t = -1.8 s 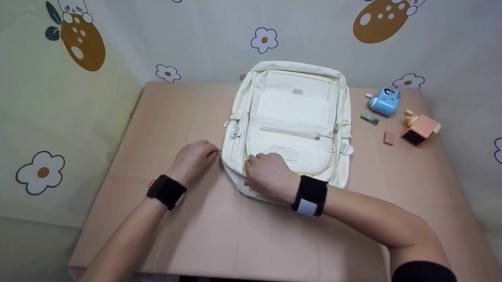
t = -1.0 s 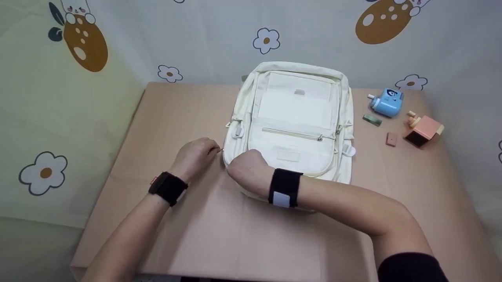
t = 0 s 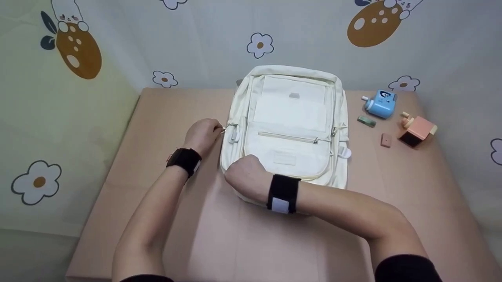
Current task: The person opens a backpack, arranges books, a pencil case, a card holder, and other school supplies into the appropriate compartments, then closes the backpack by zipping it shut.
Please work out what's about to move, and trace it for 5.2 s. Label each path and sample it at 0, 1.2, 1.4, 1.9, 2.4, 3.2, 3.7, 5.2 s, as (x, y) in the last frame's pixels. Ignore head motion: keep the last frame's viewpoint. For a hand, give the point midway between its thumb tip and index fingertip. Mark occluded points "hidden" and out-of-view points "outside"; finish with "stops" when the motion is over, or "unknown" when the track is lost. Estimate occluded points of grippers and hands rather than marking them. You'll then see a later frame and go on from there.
left hand: (218, 132) (218, 139) (217, 140) (248, 147) (312, 174) (310, 177) unknown
right hand: (237, 180) (287, 164) (312, 163) (319, 166) (320, 165) (331, 130) (336, 132) (336, 161)

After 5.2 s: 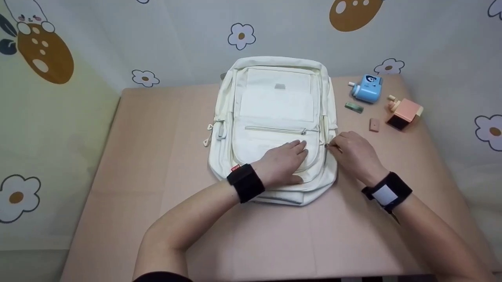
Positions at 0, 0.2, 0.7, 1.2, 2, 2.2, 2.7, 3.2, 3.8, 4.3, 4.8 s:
left hand: (302, 168) (301, 167) (300, 171) (293, 176) (285, 173) (284, 173) (283, 174) (272, 180) (270, 172) (270, 173) (271, 177)
right hand: (326, 149) (326, 149) (327, 147) (327, 146) (329, 158) (330, 166) (328, 174) (327, 168) (330, 175) (317, 184) (304, 186)

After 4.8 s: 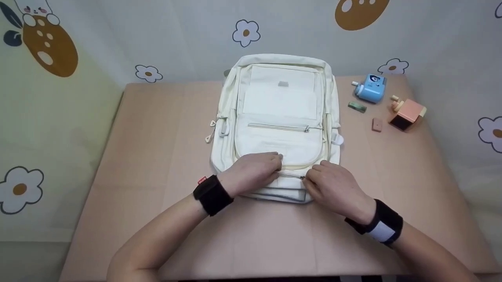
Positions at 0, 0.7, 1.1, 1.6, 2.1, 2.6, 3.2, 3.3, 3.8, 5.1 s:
left hand: (273, 174) (249, 176) (251, 171) (251, 172) (251, 171) (252, 169) (252, 172) (252, 173) (262, 182) (233, 174)
right hand: (306, 184) (307, 184) (305, 184) (283, 181) (271, 180) (313, 167) (304, 178) (304, 177) (305, 175) (290, 179)

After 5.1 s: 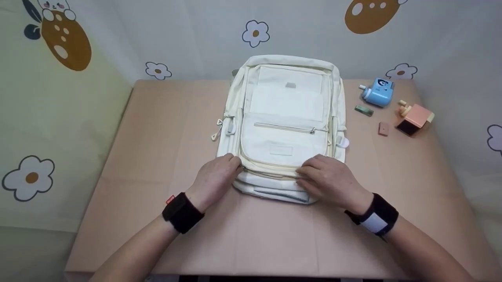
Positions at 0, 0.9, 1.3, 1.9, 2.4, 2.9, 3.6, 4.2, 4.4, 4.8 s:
left hand: (238, 172) (237, 171) (232, 165) (227, 152) (230, 153) (230, 153) (228, 138) (231, 118) (232, 112) (233, 113)
right hand: (295, 179) (284, 179) (284, 180) (284, 181) (275, 177) (265, 177) stops

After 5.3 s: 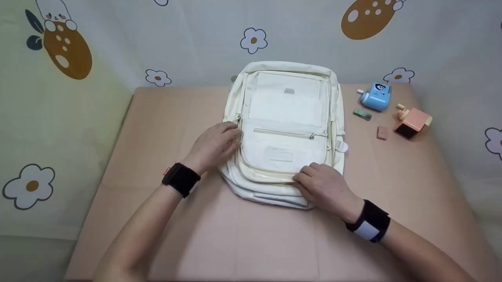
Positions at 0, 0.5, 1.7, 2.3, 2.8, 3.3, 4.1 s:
left hand: (238, 139) (246, 157) (251, 114) (252, 103) (248, 109) stops
right hand: (292, 183) (302, 166) (323, 130) (322, 112) (321, 109) (334, 114) (403, 122)

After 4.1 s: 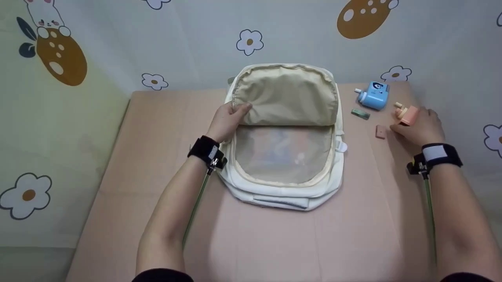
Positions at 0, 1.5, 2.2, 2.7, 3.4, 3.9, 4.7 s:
pink crank pencil sharpener: (409, 118) (308, 147) (301, 144) (302, 138) (305, 128) (306, 130) (307, 133)
right hand: (402, 121) (303, 147) (292, 144) (294, 139) (298, 130) (303, 133) (370, 102)

